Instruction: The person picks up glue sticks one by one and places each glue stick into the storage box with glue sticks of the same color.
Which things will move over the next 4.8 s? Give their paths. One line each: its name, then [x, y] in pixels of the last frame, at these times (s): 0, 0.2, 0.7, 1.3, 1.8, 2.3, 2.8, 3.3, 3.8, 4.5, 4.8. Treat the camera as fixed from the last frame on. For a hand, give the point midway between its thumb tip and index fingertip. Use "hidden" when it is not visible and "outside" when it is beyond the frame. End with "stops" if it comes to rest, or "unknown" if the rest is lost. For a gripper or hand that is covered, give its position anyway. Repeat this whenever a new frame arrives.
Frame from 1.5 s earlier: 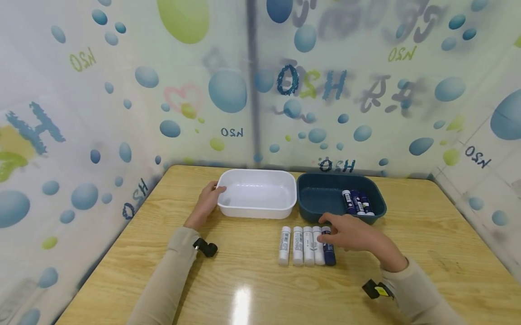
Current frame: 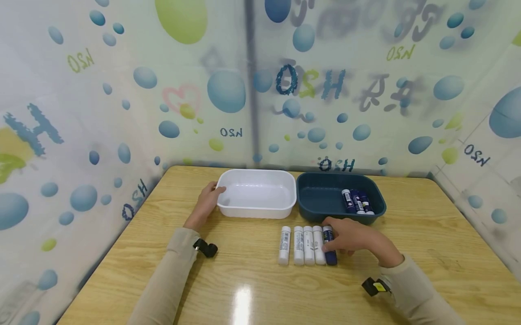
dark blue glue stick: [330, 246] [329, 246] [330, 246] [335, 246] [341, 245] [344, 244] [345, 244] [345, 245] [344, 243] [340, 241] [340, 239]
right hand: [318, 239] [318, 239] [320, 241] [324, 242] [329, 241] [332, 241] [333, 243] [332, 244] [331, 244] [325, 239] [325, 237]

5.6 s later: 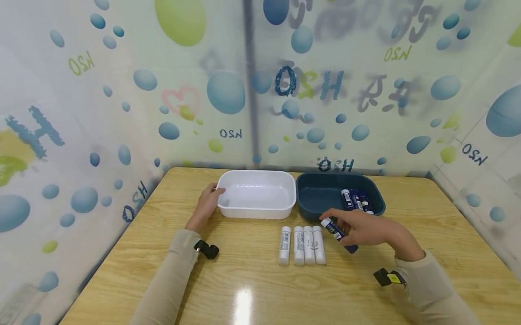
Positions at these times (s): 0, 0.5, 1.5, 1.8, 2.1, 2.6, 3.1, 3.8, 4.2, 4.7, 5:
dark blue glue stick: [339, 236] [338, 235] [336, 239] [335, 238] [335, 238] [335, 237] [337, 233] [348, 203] [357, 182] [345, 190] [339, 193]

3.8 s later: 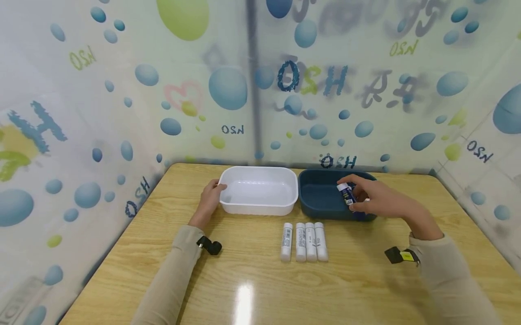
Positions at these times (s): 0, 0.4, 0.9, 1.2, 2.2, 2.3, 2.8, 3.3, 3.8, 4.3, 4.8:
dark blue glue stick: [351, 200] [360, 179] [347, 187] [341, 190] [340, 194] stops
right hand: [340, 196] [350, 174] [338, 180] [334, 184] [330, 180] [327, 181] [310, 226] [308, 234] [311, 236] [312, 237] [316, 238]

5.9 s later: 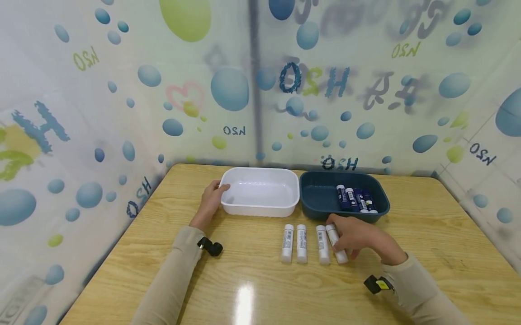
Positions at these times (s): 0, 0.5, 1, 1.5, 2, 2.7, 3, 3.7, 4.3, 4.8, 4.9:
white glue stick: [336, 244] [336, 240] [335, 232] [320, 217] [299, 190] [294, 184] [293, 185] [292, 186] [283, 184] [278, 186] [278, 186]
right hand: [326, 239] [327, 236] [323, 228] [311, 212] [290, 185] [287, 179] [285, 179] [285, 180] [276, 179] [271, 182] [271, 182]

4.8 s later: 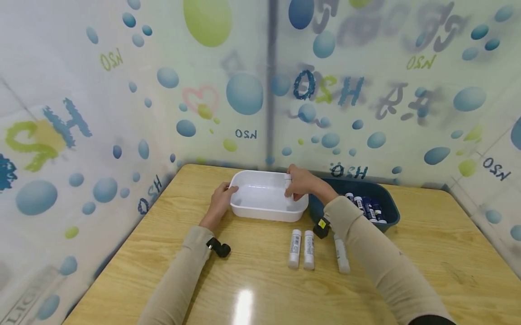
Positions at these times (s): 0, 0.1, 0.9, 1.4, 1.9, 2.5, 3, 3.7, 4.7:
white glue stick: [289, 190] [288, 190] [287, 196] [288, 199] [289, 202] [295, 198] stops
right hand: [281, 186] [280, 186] [282, 189] [284, 196] [284, 196] [286, 190] [295, 204] [323, 230] [328, 246]

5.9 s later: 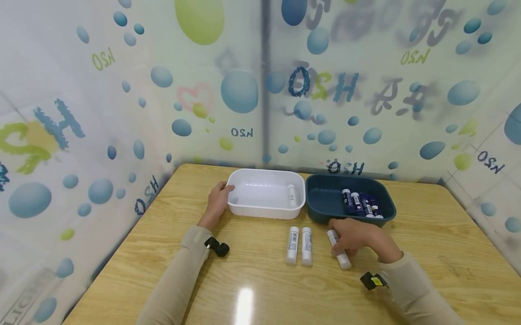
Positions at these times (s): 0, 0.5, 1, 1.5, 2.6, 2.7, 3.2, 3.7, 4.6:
white glue stick: [339, 249] [340, 249] [339, 250] [338, 250] [338, 250] [338, 250] [339, 250] [340, 250] [315, 217]
right hand: [326, 245] [327, 245] [326, 246] [324, 246] [324, 247] [324, 246] [324, 247] [326, 247] [303, 210]

